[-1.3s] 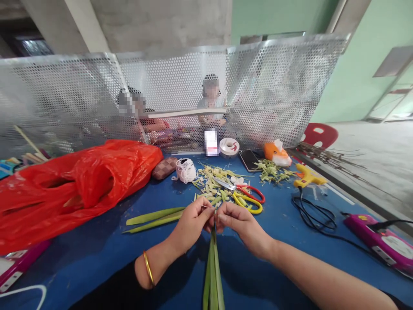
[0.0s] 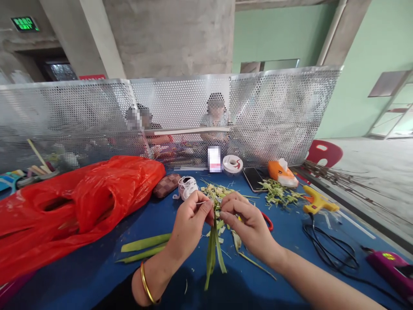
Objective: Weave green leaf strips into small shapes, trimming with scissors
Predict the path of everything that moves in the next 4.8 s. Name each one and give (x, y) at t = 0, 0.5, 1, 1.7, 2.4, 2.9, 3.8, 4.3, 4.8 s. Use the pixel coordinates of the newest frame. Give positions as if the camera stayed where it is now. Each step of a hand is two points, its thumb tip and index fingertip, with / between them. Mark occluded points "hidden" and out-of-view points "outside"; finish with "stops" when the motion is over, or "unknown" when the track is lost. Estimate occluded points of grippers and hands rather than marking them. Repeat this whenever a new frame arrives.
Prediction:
tied bunch of green leaf strips: (214, 244) (217, 251) (209, 246) (220, 266) (210, 248) (204, 253) (185, 231) (189, 228) (186, 220)
red and yellow handled scissors: (263, 219) (263, 219) (263, 219) (263, 219) (263, 219) (263, 219) (242, 217) (242, 214) (238, 195)
left hand: (214, 200)/(211, 210) (216, 205)/(215, 214) (216, 201)/(214, 210) (232, 234)/(236, 225) (224, 208)/(222, 210) (226, 209)/(221, 215) (200, 190)/(198, 195) (196, 187)/(197, 189) (188, 182)/(193, 180)
right hand: (221, 213)/(226, 224) (224, 212)/(226, 225) (221, 215)/(223, 223) (224, 222)/(225, 231) (230, 203)/(229, 211) (225, 208)/(227, 219) (251, 217)/(246, 212) (254, 217)/(242, 201) (233, 204)/(228, 187)

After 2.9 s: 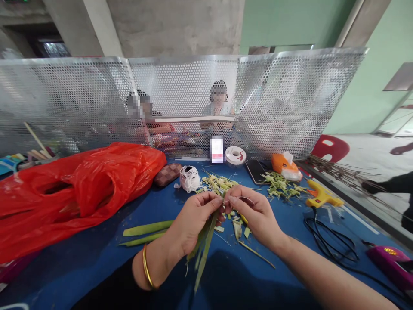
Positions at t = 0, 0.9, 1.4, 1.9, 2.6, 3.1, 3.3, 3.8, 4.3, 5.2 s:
tied bunch of green leaf strips: (206, 241) (186, 219) (190, 216) (187, 209) (187, 212) (188, 212) (188, 210) (187, 207) (191, 210) (193, 213)
red and yellow handled scissors: (243, 213) (244, 207) (243, 204) (241, 185) (254, 198) (257, 177) (250, 184) (228, 214) (227, 214) (224, 212)
left hand: (229, 198)/(224, 205) (203, 179)/(200, 184) (198, 176)/(199, 178) (190, 171)/(195, 169) (188, 173)/(194, 170) (190, 172)/(195, 171) (189, 171)/(194, 169) (188, 170)/(192, 168) (195, 172)/(198, 173) (191, 176)/(194, 174)
right hand: (229, 198)/(230, 209) (252, 208)/(247, 203) (255, 208)/(243, 192) (236, 195)/(231, 178) (263, 205)/(251, 188) (258, 181)/(254, 165) (248, 186)/(235, 176) (232, 210)/(218, 219) (220, 206)/(212, 221) (218, 203)/(213, 221)

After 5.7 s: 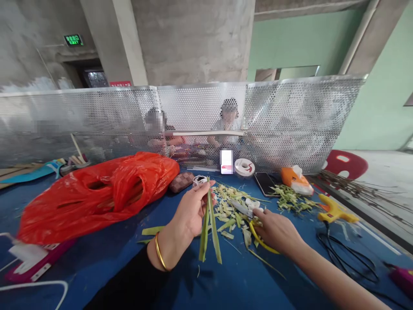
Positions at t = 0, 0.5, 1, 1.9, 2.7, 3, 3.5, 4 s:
tied bunch of green leaf strips: (209, 224) (224, 254) (246, 266) (244, 267) (241, 267) (242, 269) (243, 264) (242, 264)
red and yellow handled scissors: (254, 221) (263, 228) stops
left hand: (209, 183)/(213, 182) (227, 205)/(225, 205) (231, 212)/(231, 216) (235, 215)/(232, 220) (236, 219)/(233, 222) stops
right hand: (259, 224)/(255, 216) (223, 235)/(225, 241) (229, 231)/(234, 243) (228, 232)/(232, 240) unknown

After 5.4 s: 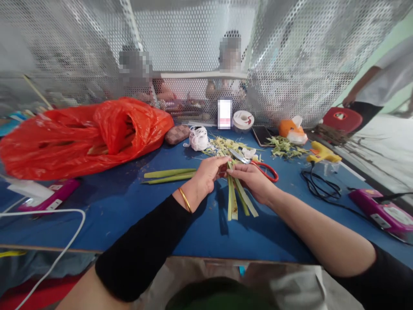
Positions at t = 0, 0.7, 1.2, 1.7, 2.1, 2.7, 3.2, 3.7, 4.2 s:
tied bunch of green leaf strips: (235, 189) (240, 181) (238, 158) (232, 158) (231, 154) (220, 159) stops
left hand: (232, 158)/(232, 160) (223, 154)/(226, 142) (236, 158)/(234, 164) (237, 155)/(233, 165) (238, 158)/(237, 166) (225, 153)/(230, 154) (233, 163)/(235, 165) (228, 160)/(229, 158) (233, 162)/(234, 161)
right hand: (226, 172)/(230, 178) (230, 164)/(228, 172) (243, 149)/(233, 169) (231, 164)/(233, 158) (241, 157)/(238, 160) (229, 178)/(221, 177) (236, 160)/(232, 162) (236, 161)/(237, 165) (238, 160)/(237, 164)

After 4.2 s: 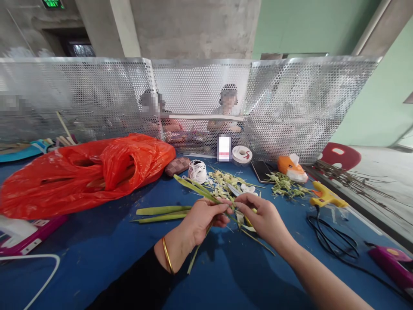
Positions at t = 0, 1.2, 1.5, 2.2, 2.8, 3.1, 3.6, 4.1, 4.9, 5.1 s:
tied bunch of green leaf strips: (216, 203) (237, 217) (237, 219) (219, 210) (226, 215) (236, 220) (218, 216) (218, 216) (230, 211) (230, 207)
left hand: (231, 206)/(232, 205) (241, 213)/(249, 220) (240, 216)/(247, 224) (222, 197)/(227, 199) (234, 209)/(236, 211) (249, 233)/(248, 236) (228, 203)/(227, 203) unknown
right hand: (236, 204)/(235, 208) (241, 197)/(245, 205) (237, 199)/(241, 208) (225, 208)/(232, 220) (242, 198)/(238, 199) (232, 211)/(239, 220) (223, 238)/(219, 239) (218, 241)/(210, 236) (237, 202)/(238, 205) (239, 200)/(240, 203)

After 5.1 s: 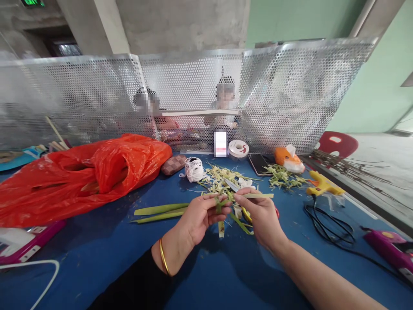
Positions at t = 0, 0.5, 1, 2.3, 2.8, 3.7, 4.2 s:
tied bunch of green leaf strips: (226, 202) (224, 205) (216, 205) (230, 206) (234, 203) (226, 194) (229, 195)
left hand: (223, 199)/(226, 197) (222, 195)/(224, 193) (213, 191)/(216, 189) (231, 206)/(234, 203) (231, 204)/(235, 200) (225, 195)/(223, 192) (229, 197)/(226, 195)
right hand: (234, 195)/(236, 198) (228, 196)/(230, 203) (223, 206)/(221, 206) (231, 198)/(241, 206) (234, 195)/(244, 205) (234, 204)/(224, 200) (236, 195)/(239, 211)

